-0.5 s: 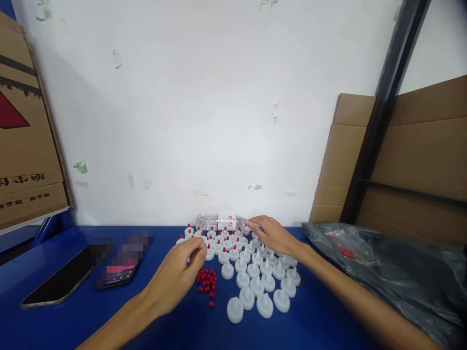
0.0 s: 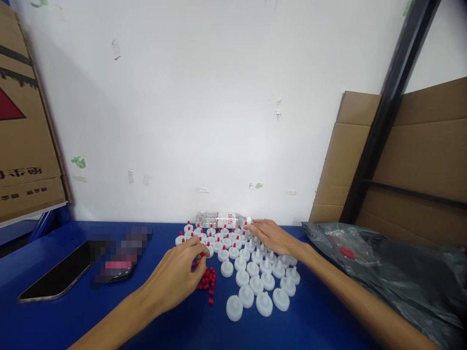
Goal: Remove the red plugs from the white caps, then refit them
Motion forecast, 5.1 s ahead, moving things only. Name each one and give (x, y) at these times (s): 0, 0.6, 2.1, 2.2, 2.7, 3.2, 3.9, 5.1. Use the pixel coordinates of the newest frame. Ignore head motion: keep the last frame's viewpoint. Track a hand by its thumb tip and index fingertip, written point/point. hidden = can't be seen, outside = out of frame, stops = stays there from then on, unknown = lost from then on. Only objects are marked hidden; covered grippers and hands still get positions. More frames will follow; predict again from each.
left hand: (202, 256)/(210, 261) (206, 262)/(212, 267) (210, 263)/(219, 268) (209, 263)/(219, 267) (208, 262)/(214, 264) unknown
right hand: (249, 227)/(249, 236) (246, 227)/(247, 235) (247, 225)/(249, 239) (245, 228)/(249, 241) (245, 228)/(256, 245) (241, 238)/(239, 247) (223, 270)/(222, 273) (241, 236)/(247, 249)

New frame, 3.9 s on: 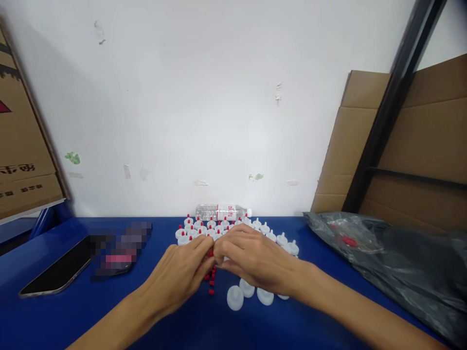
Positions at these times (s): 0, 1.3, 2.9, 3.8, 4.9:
left hand: (212, 253)/(208, 264) (198, 246)/(209, 248) (208, 246)/(212, 242) (216, 248)/(199, 272) (208, 257)/(211, 263)
right hand: (221, 262)/(220, 265) (241, 227)/(247, 240) unknown

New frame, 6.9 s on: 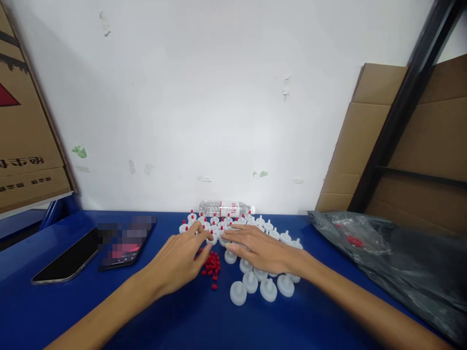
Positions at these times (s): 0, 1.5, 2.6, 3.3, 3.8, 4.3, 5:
left hand: (207, 244)/(211, 242) (219, 231)/(206, 254) (215, 233)/(213, 245) (188, 237)/(192, 244) (187, 228)/(187, 228) (211, 237)/(215, 234) (206, 255)/(189, 267)
right hand: (230, 248)/(219, 237) (229, 253)/(215, 243) (223, 255)/(212, 233) (230, 242)/(220, 228) (232, 242)/(221, 235) (222, 250)/(217, 222) (234, 232)/(229, 222)

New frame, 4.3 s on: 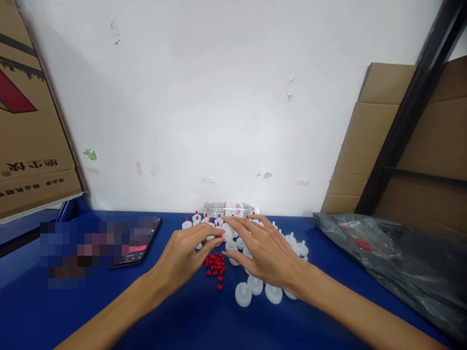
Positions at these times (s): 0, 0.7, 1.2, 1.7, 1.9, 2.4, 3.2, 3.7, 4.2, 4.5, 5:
left hand: (217, 238)/(220, 235) (212, 255)/(196, 266) (226, 251)/(217, 263) (188, 229)/(180, 236) (194, 224)/(189, 228) (213, 239)/(215, 236) (223, 246)/(225, 246) (228, 245)/(215, 263) (222, 223)/(210, 245) (203, 223)/(191, 243) (194, 229)/(182, 250)
right hand: (228, 250)/(223, 223) (240, 233)/(235, 223) (223, 267)/(229, 252) (229, 250)/(226, 240) (230, 249)/(229, 246) (233, 247)/(237, 250) (232, 255)/(230, 251) (225, 261)/(234, 259) (233, 235)/(224, 236) (208, 238)/(206, 230) (214, 239)/(207, 237)

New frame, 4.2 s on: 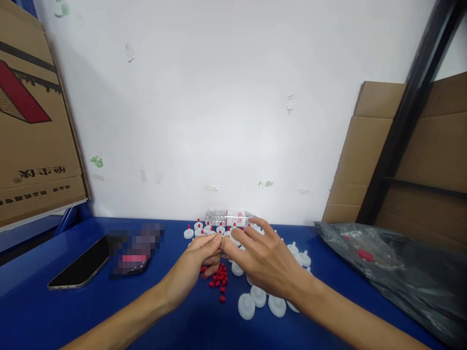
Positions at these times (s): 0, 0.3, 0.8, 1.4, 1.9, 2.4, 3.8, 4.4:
white cap with nozzle: hidden hidden hidden (226, 233) (212, 258) (215, 257) (214, 248) (217, 250)
left hand: (227, 232)/(215, 254) (208, 231)/(196, 251) (198, 237)/(186, 258) (197, 265)/(199, 268) (198, 268)/(198, 270) (199, 269)/(198, 271) (200, 269)/(199, 273) (200, 258)/(199, 267)
right hand: (237, 243)/(228, 245) (212, 247)/(210, 238) (218, 247)/(211, 245) (225, 236)/(222, 234) (214, 251)/(215, 246) (214, 250)/(213, 252) (214, 246)/(210, 251) (224, 243)/(229, 248)

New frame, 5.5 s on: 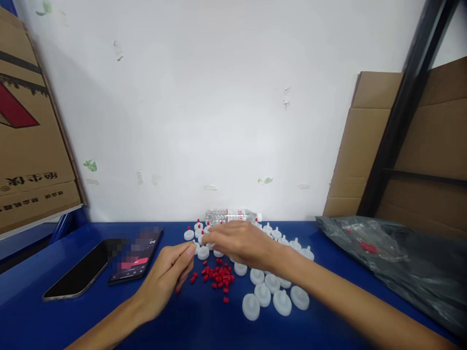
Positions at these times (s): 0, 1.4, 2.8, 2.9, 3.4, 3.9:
left hand: (195, 247)/(187, 276) (199, 255)/(197, 267) (203, 276)/(204, 283) (203, 278)/(204, 285) (204, 270)/(204, 279) (205, 261)/(206, 250)
right hand: (215, 247)/(200, 246) (228, 236)/(237, 237) (231, 232)/(242, 241) (232, 231)/(243, 240) (234, 225)/(250, 236) (212, 264)/(198, 238)

